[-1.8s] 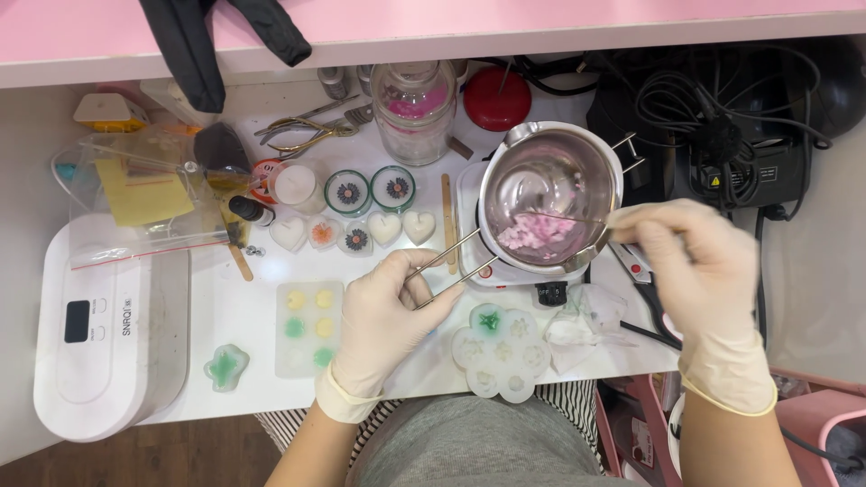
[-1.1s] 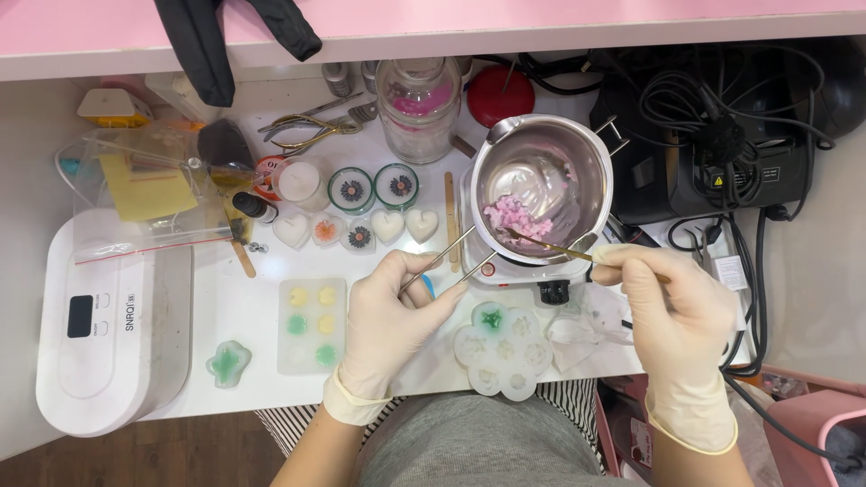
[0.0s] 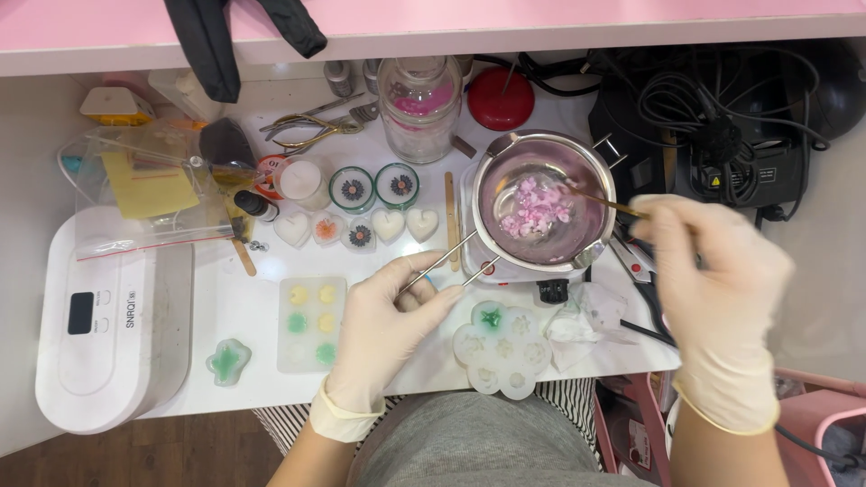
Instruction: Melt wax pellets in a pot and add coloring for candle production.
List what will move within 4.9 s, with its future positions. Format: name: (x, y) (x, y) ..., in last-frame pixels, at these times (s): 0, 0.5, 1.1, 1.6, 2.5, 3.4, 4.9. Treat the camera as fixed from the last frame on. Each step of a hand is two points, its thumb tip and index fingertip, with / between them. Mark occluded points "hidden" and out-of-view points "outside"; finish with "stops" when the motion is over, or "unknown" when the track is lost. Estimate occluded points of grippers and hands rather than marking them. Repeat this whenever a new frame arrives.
thin metal stirring spoon: (620, 207) (571, 214) (588, 202) (604, 221) (612, 188) (626, 176) (589, 217)
left hand: (459, 298)/(443, 260) (431, 283)/(443, 268) (426, 281)/(441, 269) (407, 272)/(430, 267) (460, 301)/(441, 239) (459, 294)/(441, 244) (457, 288)/(441, 244)
right hand: (657, 212)/(645, 210) (605, 222)/(592, 211) (624, 211)/(611, 203) (651, 201)/(635, 205) (652, 169)/(634, 176) (641, 173)/(628, 174) (618, 220)/(611, 219)

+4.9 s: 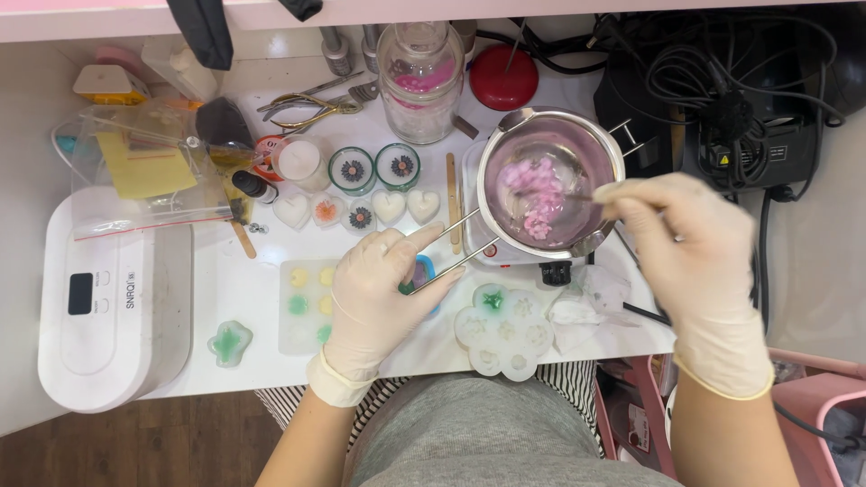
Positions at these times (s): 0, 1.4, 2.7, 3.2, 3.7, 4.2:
steel melting pot with wire handle: (551, 184) (559, 189) (562, 193) stops
thin metal stirring spoon: (595, 199) (623, 199) (575, 241) (600, 238) (614, 239) (629, 259)
right hand: (625, 202)/(618, 201) (655, 196)/(648, 198) (600, 244)/(593, 238) (638, 238)/(636, 234) (650, 240)/(648, 236) (667, 255)/(658, 253)

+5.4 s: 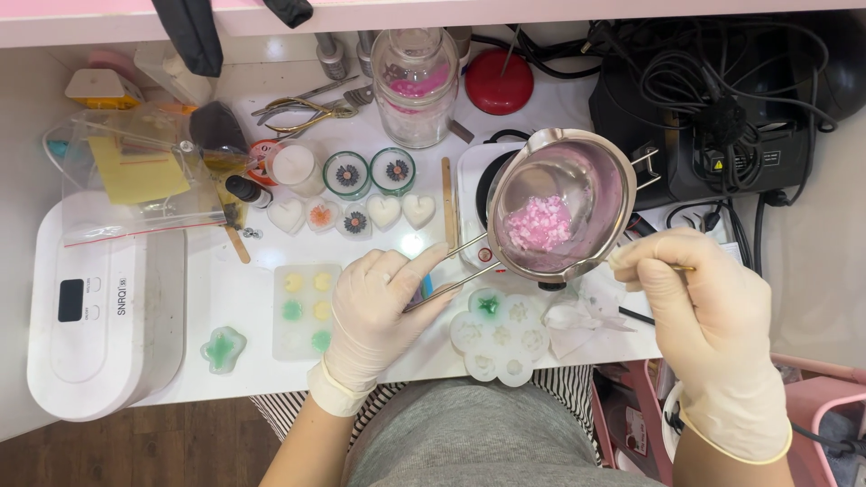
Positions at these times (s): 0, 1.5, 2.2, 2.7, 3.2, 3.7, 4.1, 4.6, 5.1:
steel melting pot with wire handle: (562, 206) (552, 196) (542, 183) (546, 182) stops
thin metal stirring spoon: (622, 262) (637, 229) (622, 190) (606, 203) (598, 207) (587, 193) (583, 202) (600, 194) (590, 210)
left hand: (448, 292)/(443, 244) (449, 287)/(440, 236) (454, 275)/(436, 225) (455, 275)/(437, 227) (455, 275)/(437, 227) (455, 276)/(437, 226) (454, 275)/(438, 226) (454, 277)/(436, 227) (458, 284)/(439, 229)
right hand: (636, 260)/(626, 257) (672, 215)/(661, 218) (669, 178)/(658, 177) (652, 192)/(641, 195) (633, 202)/(627, 205) (614, 202)/(615, 203) (609, 201)/(606, 198) (625, 203)/(621, 206) (608, 215)/(610, 209)

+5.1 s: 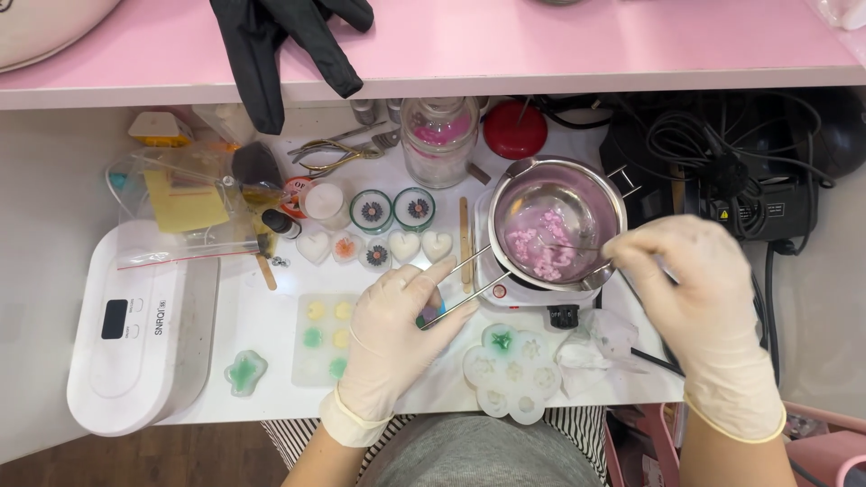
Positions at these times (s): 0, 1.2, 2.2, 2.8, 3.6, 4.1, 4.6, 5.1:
thin metal stirring spoon: (595, 249) (587, 231) (592, 247) (598, 245) (580, 237) (594, 243) stops
right hand: (613, 254)/(614, 248) (605, 232)/(601, 232) (625, 240)/(619, 243) (626, 241)/(619, 243) (599, 248)/(597, 244) (616, 248)/(613, 251) stops

